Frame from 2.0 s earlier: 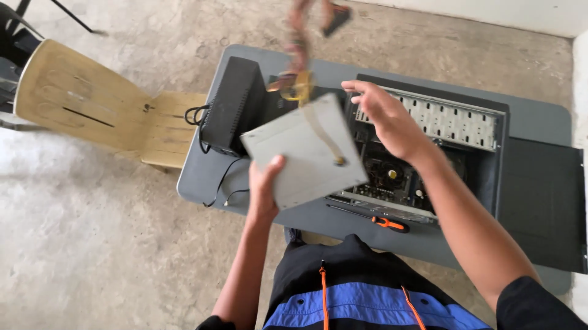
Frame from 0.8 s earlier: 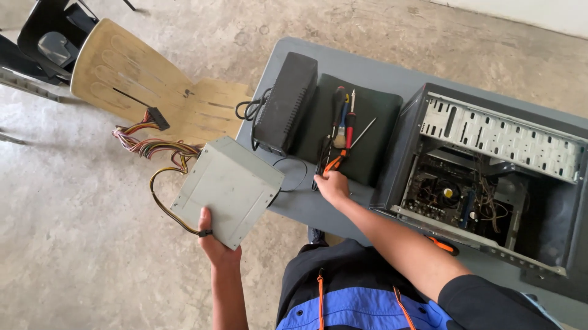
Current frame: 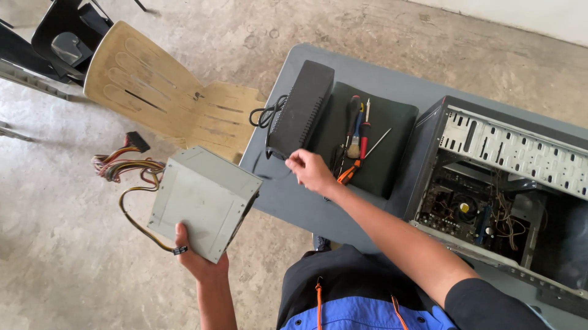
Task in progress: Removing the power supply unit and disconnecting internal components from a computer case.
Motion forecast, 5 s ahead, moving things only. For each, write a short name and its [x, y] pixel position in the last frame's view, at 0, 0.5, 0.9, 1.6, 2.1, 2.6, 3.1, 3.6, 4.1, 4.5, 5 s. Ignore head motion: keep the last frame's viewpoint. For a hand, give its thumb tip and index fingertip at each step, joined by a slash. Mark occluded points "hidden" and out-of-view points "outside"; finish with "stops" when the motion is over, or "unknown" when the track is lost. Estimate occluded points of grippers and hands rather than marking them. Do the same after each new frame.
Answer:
grey power supply unit: [204, 202] [222, 193] [259, 209] [291, 194] stops
black SATA data cable: [280, 165] [328, 95] stops
left hand: [179, 226]/[180, 208] [197, 216]/[200, 197] [245, 220]/[244, 209] [281, 196]/[267, 203] [270, 207]/[272, 212] [256, 208]/[256, 208] [324, 184]/[341, 185] [302, 183]/[293, 198] [309, 192]/[300, 193] [309, 193]/[300, 187] [309, 192]/[301, 187]
right hand: [288, 162]/[291, 167] [342, 113]/[339, 118] [359, 200]/[355, 201] [359, 199]/[359, 198] [363, 207]/[361, 208] [369, 209]/[364, 208] [340, 201]/[339, 197] [359, 225]/[358, 227] [363, 206]/[360, 209] [363, 211]/[364, 211] [355, 210]/[358, 208]

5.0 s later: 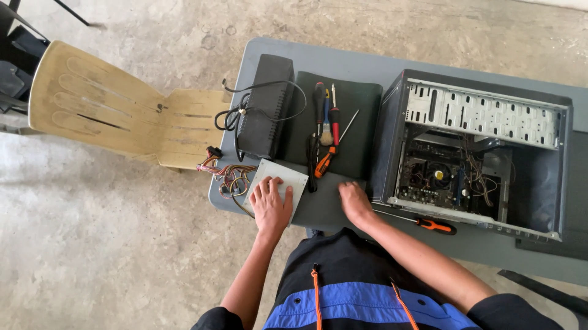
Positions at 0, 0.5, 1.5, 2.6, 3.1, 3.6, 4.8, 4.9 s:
long orange and black screwdriver: [425, 223] [425, 223] [425, 223] [425, 223] [425, 223] [425, 223] [482, 251] [527, 269]
bundle of thin internal case wires: [476, 178] [476, 178] [476, 178] [486, 177] [492, 176] [500, 174] outside outside
left hand: [291, 188]/[281, 184] [264, 186]/[270, 183] [450, 181]/[451, 169] [467, 198]/[453, 188] [467, 198]/[453, 192] [468, 199]/[453, 193] [473, 194]/[459, 189] [482, 188]/[468, 184]
right hand: [340, 198]/[342, 195] [286, 192]/[286, 194] [449, 236]/[454, 236] [489, 187]/[494, 191] [505, 179]/[507, 172] [496, 171]/[497, 171] [504, 261]/[488, 247] [554, 284]/[536, 263]

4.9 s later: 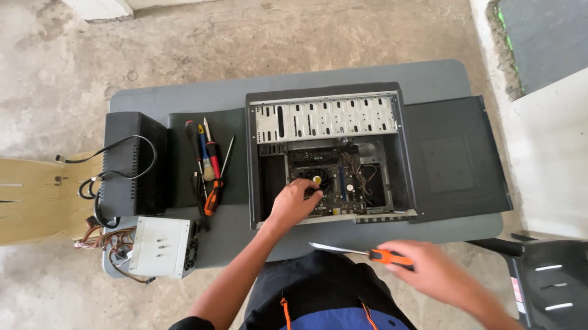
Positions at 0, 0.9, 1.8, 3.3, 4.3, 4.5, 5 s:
long orange and black screwdriver: [379, 256] [409, 109] [380, 100] [381, 88] [383, 74] [380, 81] [385, 73]
left hand: [321, 192]/[317, 188] [358, 145]/[341, 138] [360, 142]/[340, 136] stops
right hand: [390, 268]/[379, 250] [409, 102]/[423, 96] [381, 73]/[389, 67] [402, 44]/[393, 56] [414, 35]/[372, 45] [396, 41]/[387, 51] [410, 36]/[379, 41]

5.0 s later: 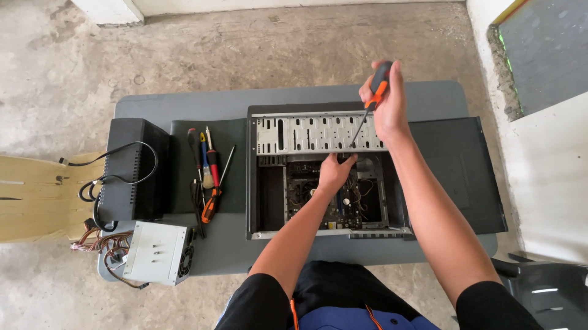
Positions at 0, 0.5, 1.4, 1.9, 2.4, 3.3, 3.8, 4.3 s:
long orange and black screwdriver: [374, 99] [375, 99] [377, 107] [394, 103] [427, 107] [274, 185] [255, 206] [260, 201]
silver hard disk drive: hidden hidden hidden hidden hidden hidden [342, 158] [344, 170]
left hand: [355, 156]/[336, 149] [355, 156]/[339, 148] [341, 174]/[340, 174] [354, 151]/[350, 136] [332, 151]/[332, 145] [261, 185]/[270, 192] [242, 208]/[250, 217] [247, 203]/[253, 213]
right hand: [402, 63]/[373, 65] [402, 68]/[372, 65] [396, 75]/[380, 85] [432, 68]/[406, 79] [502, 77]/[449, 89] [332, 180]/[357, 178] [338, 153]/[342, 170] [342, 181]/[352, 193]

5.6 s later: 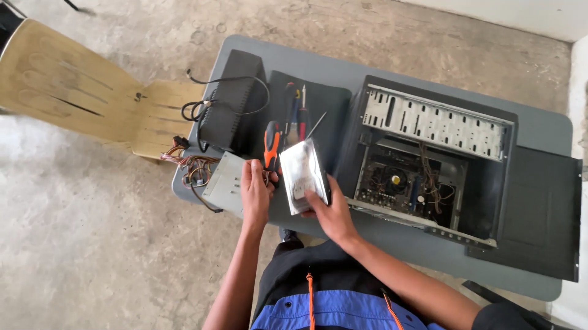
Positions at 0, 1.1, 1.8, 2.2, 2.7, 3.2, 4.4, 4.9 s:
long orange and black screwdriver: [271, 156] [290, 180] [293, 179] [295, 178] [310, 182] [396, 155] [570, 220] [479, 253]
silver hard disk drive: [304, 176] [306, 194] [304, 196] [298, 197] stops
left hand: [253, 162]/[263, 170] [287, 189]/[292, 194] [285, 188]/[292, 194] [286, 189]/[293, 194] [302, 180]/[306, 190] [274, 166]/[280, 170] [344, 156]/[344, 152] [376, 162]/[370, 162]
right hand: [306, 190]/[318, 175] [309, 200]/[311, 213] [308, 202]/[312, 215] [302, 207]/[309, 223] [326, 188]/[314, 172] [386, 167]/[388, 165] [554, 227]/[539, 217] [470, 244]/[464, 246]

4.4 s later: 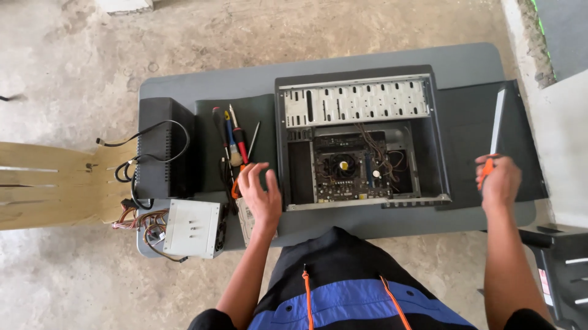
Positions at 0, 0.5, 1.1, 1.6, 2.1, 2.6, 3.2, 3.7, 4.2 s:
long orange and black screwdriver: [490, 161] [435, 213] [438, 213] [438, 213] hidden hidden hidden hidden hidden
left hand: [267, 171]/[267, 166] [310, 161]/[305, 162] [310, 161]/[306, 162] [326, 163]/[325, 155] [329, 177]/[325, 177] [333, 184]/[326, 184] [297, 159]/[302, 144] [297, 160]/[299, 147] [300, 160]/[298, 151]
right hand: [493, 166]/[478, 160] [433, 202]/[431, 205] [436, 203]/[437, 207] [480, 146]/[481, 143] [371, 176]/[388, 156] [394, 152]/[396, 155] [320, 164]/[321, 160] [319, 164]/[320, 168] [317, 163]/[319, 168]

